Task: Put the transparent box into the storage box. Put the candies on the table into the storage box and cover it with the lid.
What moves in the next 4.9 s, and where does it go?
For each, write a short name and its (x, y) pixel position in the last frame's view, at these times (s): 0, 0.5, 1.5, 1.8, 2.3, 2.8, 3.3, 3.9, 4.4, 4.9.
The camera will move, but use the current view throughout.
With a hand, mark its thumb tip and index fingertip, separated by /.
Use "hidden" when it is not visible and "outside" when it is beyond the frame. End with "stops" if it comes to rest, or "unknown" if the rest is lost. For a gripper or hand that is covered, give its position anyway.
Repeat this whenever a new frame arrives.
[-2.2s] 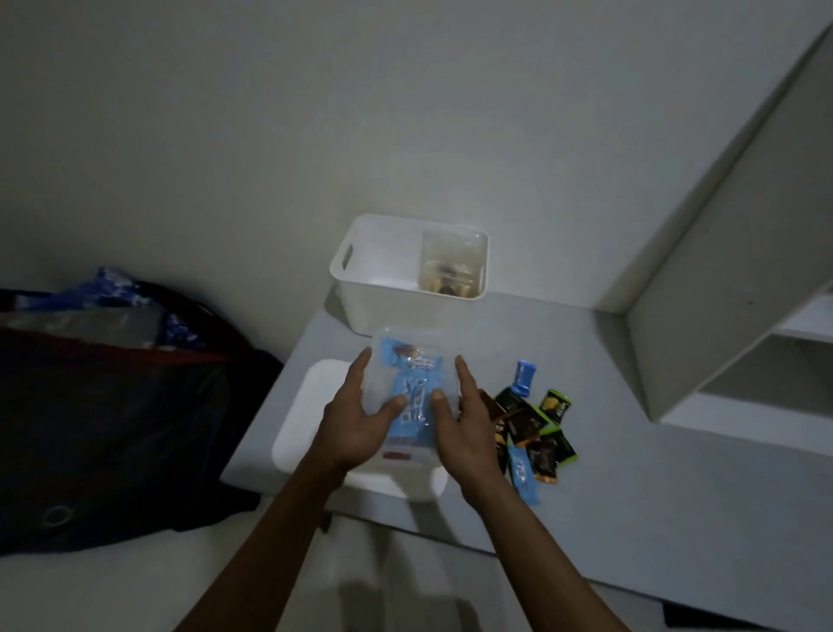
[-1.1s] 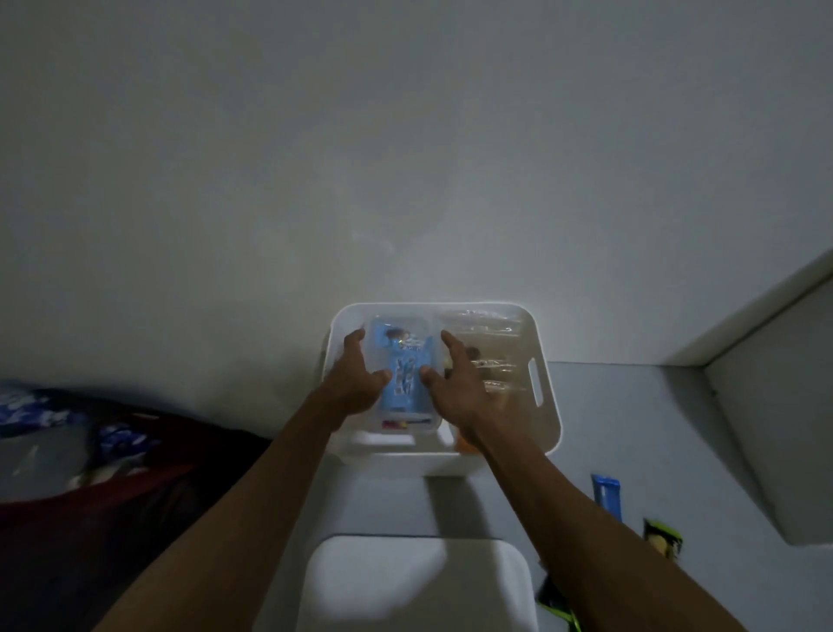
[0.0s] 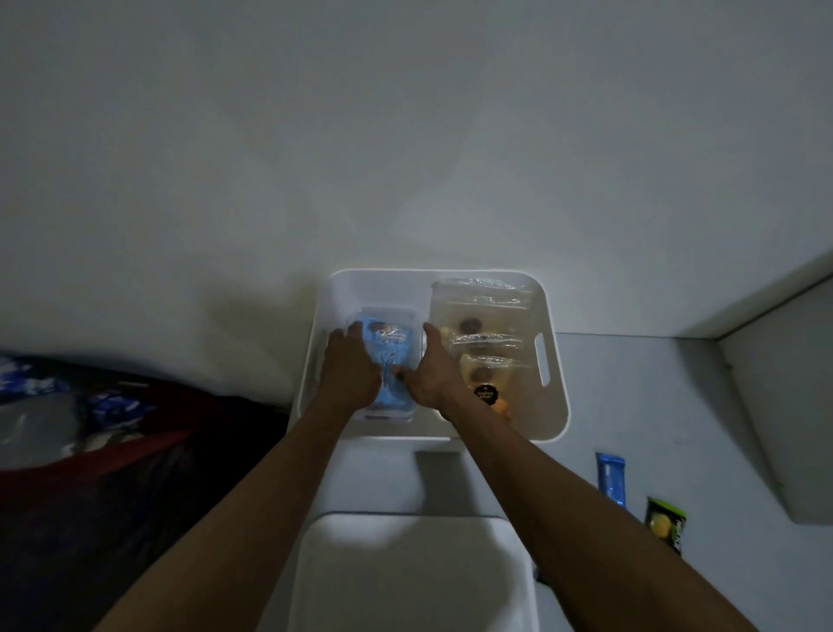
transparent box with blue packets: (388, 361) (377, 345) stops
handful of dark-wrapped candies: (572, 575) (572, 575) (558, 557) (567, 571) (565, 584) (553, 555) (417, 368) (443, 391) stops
handful of light blue and dark candies: outside outside (669, 623) (693, 620) (688, 603) (747, 577) (561, 386) hidden hidden hidden
left hand: (380, 364)/(359, 325) (443, 413)/(415, 362) (621, 600)/(597, 554) (636, 610)/(597, 564) (637, 596)/(615, 583) (638, 573)/(605, 557) (479, 376)/(453, 369) (450, 354)/(451, 401) (658, 512)/(625, 476) (636, 510)/(616, 470)
right hand: (393, 367)/(417, 326) (522, 422)/(548, 375) outside/(644, 580) outside/(671, 567) (671, 595)/(687, 564) (724, 567)/(738, 528) (535, 381)/(547, 341) (532, 386)/(528, 358) (742, 504)/(753, 475) (655, 521)/(659, 488)

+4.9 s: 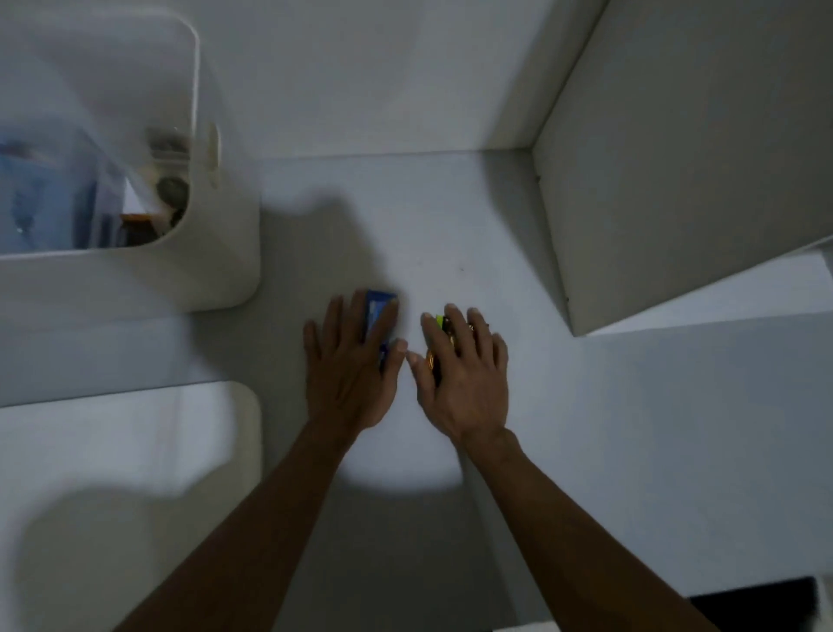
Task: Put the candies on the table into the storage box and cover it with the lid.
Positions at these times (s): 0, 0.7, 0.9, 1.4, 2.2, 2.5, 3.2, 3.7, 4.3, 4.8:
white storage box lid: (98, 515) (98, 515) (98, 515) (98, 515) (98, 515) (98, 515) (81, 535) (56, 570) outside outside
blue and black-green candy pair: (379, 319) (366, 353) (329, 356) outside (90, 232) (90, 232) hidden hidden hidden hidden
brown and black-green candy pair: (441, 341) (450, 355) (433, 362) (8, 48) hidden hidden hidden hidden hidden hidden
left hand: (398, 345)/(385, 306) (386, 342)/(367, 323) (347, 341)/(324, 318) outside outside outside outside outside outside outside
right hand: (416, 353)/(432, 319) (429, 338)/(447, 311) (410, 342)/(437, 309) outside (18, 112)/(89, 77) (43, 316)/(106, 246) (200, 547)/(261, 494) (179, 581)/(255, 525) outside/(70, 584) outside/(105, 148)

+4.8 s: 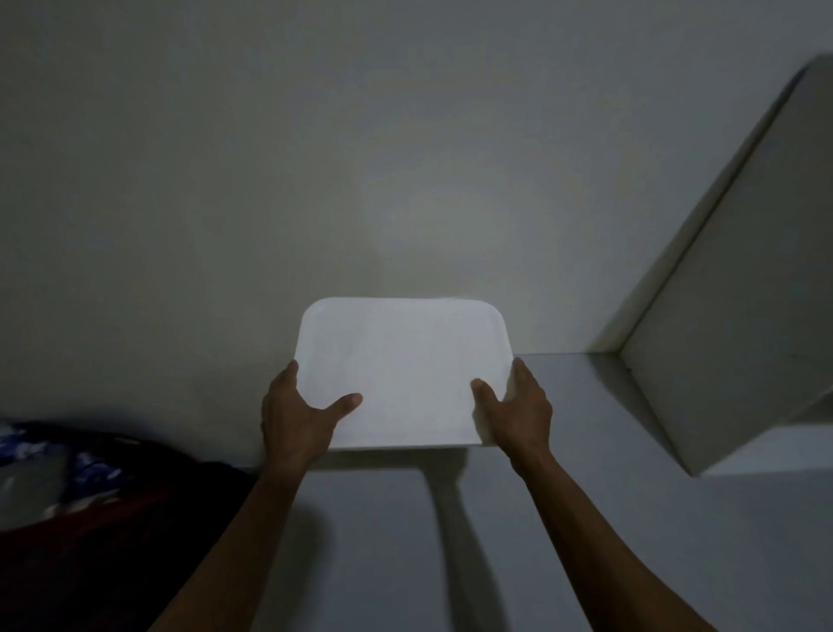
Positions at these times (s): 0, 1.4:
white storage box lid: (404, 373) (399, 347)
left hand: (361, 393)/(292, 362) (358, 358)/(308, 345)
right hand: (476, 378)/(511, 363) (464, 350)/(497, 336)

